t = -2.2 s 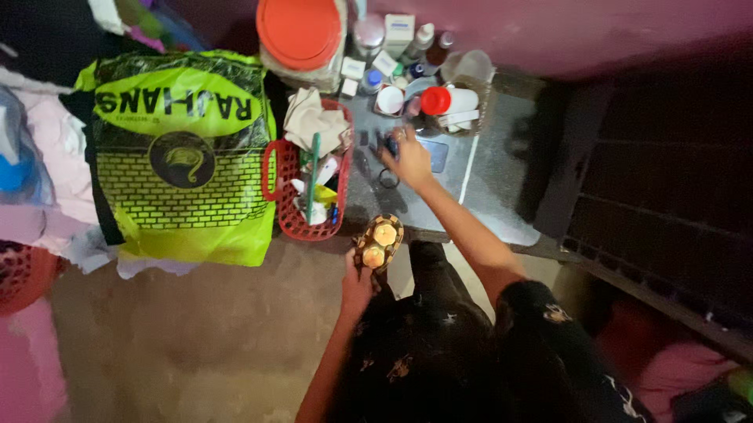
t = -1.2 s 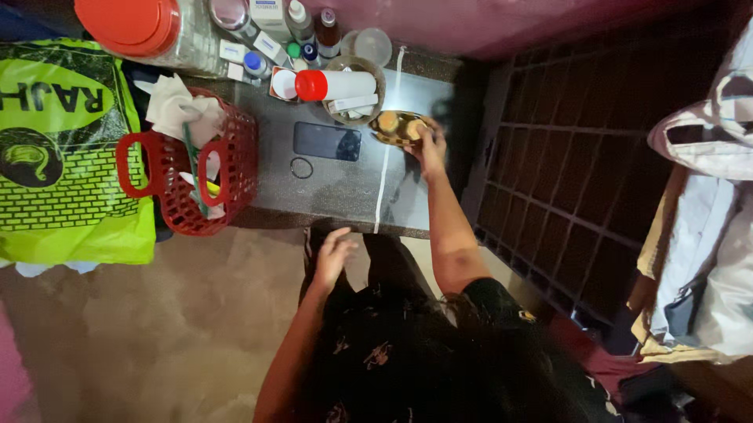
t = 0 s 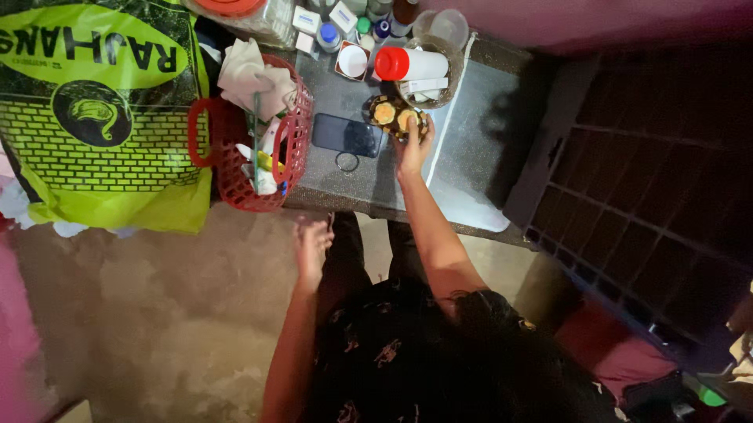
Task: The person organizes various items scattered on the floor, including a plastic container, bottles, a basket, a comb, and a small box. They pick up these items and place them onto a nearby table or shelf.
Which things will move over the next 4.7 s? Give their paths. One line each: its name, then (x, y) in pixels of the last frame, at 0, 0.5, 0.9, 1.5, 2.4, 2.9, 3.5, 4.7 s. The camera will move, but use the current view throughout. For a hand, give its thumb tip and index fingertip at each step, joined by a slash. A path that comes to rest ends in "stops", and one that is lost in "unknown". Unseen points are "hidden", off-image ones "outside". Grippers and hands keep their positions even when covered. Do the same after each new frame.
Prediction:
black smartphone: (346, 135) (345, 135) (350, 143) (383, 154) (416, 200) outside outside hidden
red plastic basket of toiletries: (258, 134) (260, 140) (277, 148) (303, 142) (312, 154) (312, 154) (312, 154) hidden
left hand: (311, 226)/(308, 217) (277, 199)/(284, 191) (298, 214)/(294, 201) (316, 211)/(300, 197) (314, 220)/(337, 214) (431, 214)/(441, 210) (426, 299)/(442, 278) outside
right hand: (412, 121)/(426, 115) (372, 156)/(382, 134) (381, 157)/(371, 132) (396, 187)/(409, 144) (427, 212)/(434, 206) outside (607, 394)/(608, 392) outside

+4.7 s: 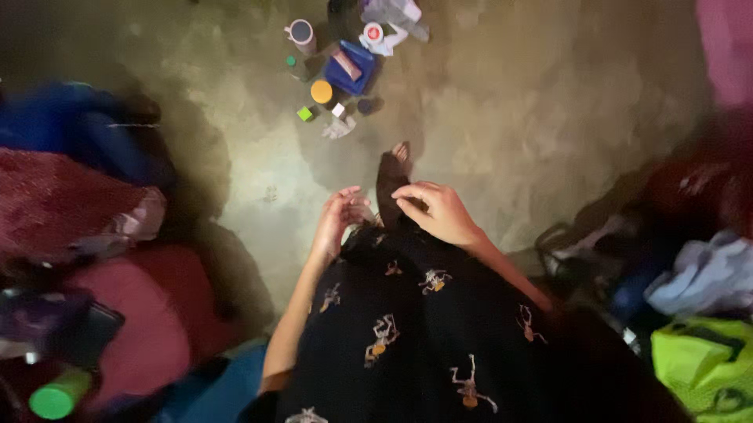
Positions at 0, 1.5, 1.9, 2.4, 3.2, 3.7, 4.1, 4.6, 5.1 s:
dark bottle with black cap: hidden outside outside outside outside outside outside outside (411, 46)
dark bottle with black cap: hidden hidden (320, 20) (320, 20) (320, 20) (314, 22) outside outside (650, 30)
left hand: (348, 193)/(358, 187) outside outside outside outside outside/(312, 13) outside outside (648, 20)/(662, 27)
right hand: (403, 201)/(399, 193) outside outside outside outside outside outside outside (410, 32)/(393, 64)

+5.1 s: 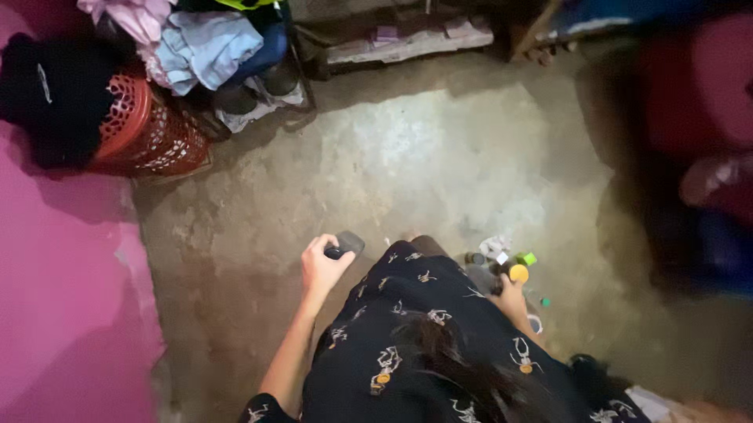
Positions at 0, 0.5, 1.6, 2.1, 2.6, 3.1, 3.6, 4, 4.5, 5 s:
dark bottle with black cap: (486, 280) (448, 118) outside outside outside outside outside outside outside hidden
dark bottle with black cap: (344, 247) (335, 145) outside outside outside outside outside outside outside hidden
left hand: (351, 253)/(336, 247) (339, 155)/(323, 154) outside outside outside outside outside outside (380, 58)/(385, 68) (369, 237)/(371, 248)
right hand: (485, 291)/(501, 269) (447, 123)/(456, 107) outside outside outside outside outside outside outside outside

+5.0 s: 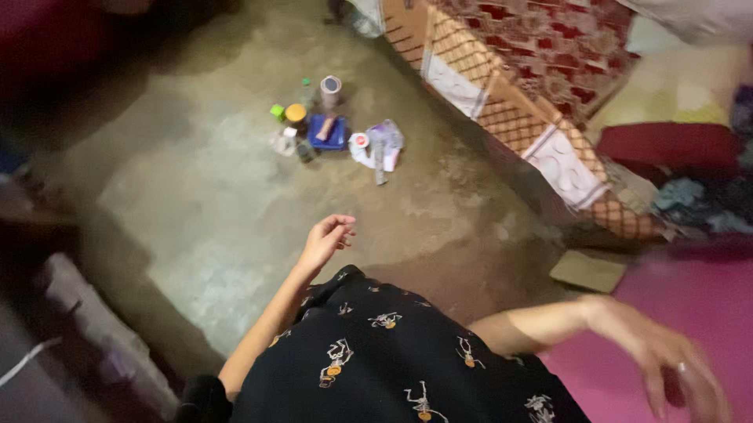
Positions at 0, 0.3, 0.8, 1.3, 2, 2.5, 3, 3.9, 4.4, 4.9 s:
clear plastic bag: (386, 137) (386, 137) (386, 137) (386, 137) (386, 137) (386, 137) (388, 137) (380, 149) (357, 141) (369, 119)
flat purple box: hidden (380, 130) (380, 130) (380, 130) (380, 130) (380, 130) (380, 130) (380, 130) (358, 168) (381, 147)
left hand: (344, 227)/(352, 221) (377, 189)/(384, 187) (398, 102)/(403, 104) (350, 72)/(354, 69) (451, 84)/(441, 90) (447, 130)/(439, 135) (420, 141)/(417, 143) (406, 158)/(401, 166) (362, 153)/(360, 176) (377, 142)/(369, 148)
right hand: (680, 382)/(674, 390) (634, 249)/(651, 235) (520, 47)/(500, 24) outside (435, 32)/(429, 37) (426, 103)/(413, 98) (395, 135)/(383, 123) (386, 151)/(375, 142) (359, 139)/(349, 140) (366, 113)/(353, 120)

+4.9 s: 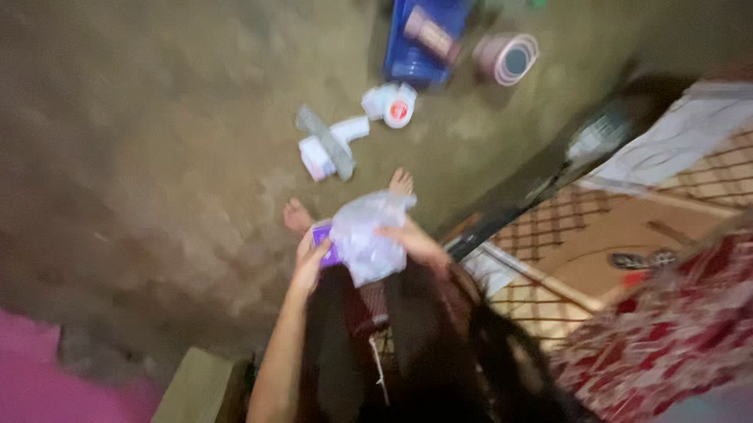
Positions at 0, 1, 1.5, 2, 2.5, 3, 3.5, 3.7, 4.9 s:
clear plastic bag: (371, 235) (64, 118) outside outside outside outside outside outside outside
flat purple box: (327, 244) outside outside outside outside outside outside stops
left hand: (329, 240)/(329, 226) outside outside outside outside outside outside outside outside
right hand: (379, 233)/(379, 209) outside/(1, 19) outside outside outside outside outside outside outside

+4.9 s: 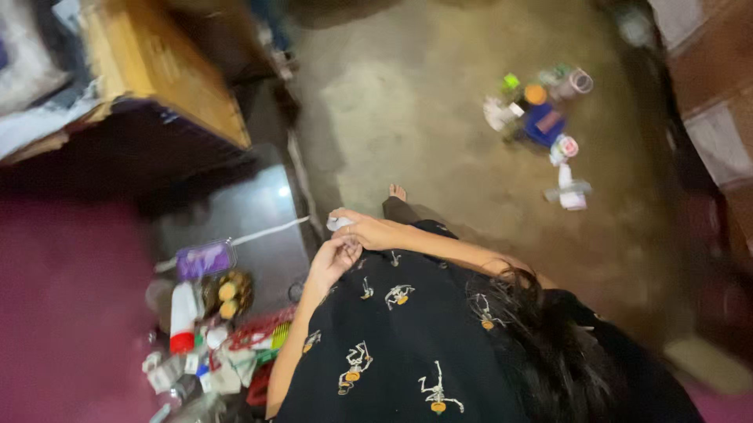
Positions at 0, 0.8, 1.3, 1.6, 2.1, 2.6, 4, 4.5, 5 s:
clear plastic bag: (341, 226) (426, 22) (433, 55) (433, 55) (433, 55) (433, 55) hidden (423, 190) (445, 121)
crumpled white wrapper: (497, 113) (497, 113) (497, 113) (497, 113) (497, 113) (497, 113) (484, 116) (458, 90) (479, 113)
left hand: (349, 238)/(353, 233) (459, 175)/(469, 174) (515, 113)/(520, 113) (556, 69)/(561, 69) (559, 88)/(562, 88) (596, 105)/(598, 106) (426, 214)/(415, 218) (422, 175)/(415, 173) (457, 102)/(457, 102)
right hand: (351, 242)/(336, 235) (548, 82)/(564, 61) (555, 165)/(547, 163) (600, 150)/(594, 150) (601, 141)/(596, 139) (653, 143)/(650, 144) (481, 120)/(483, 118) (467, 80)/(463, 80) (477, 106)/(472, 96)

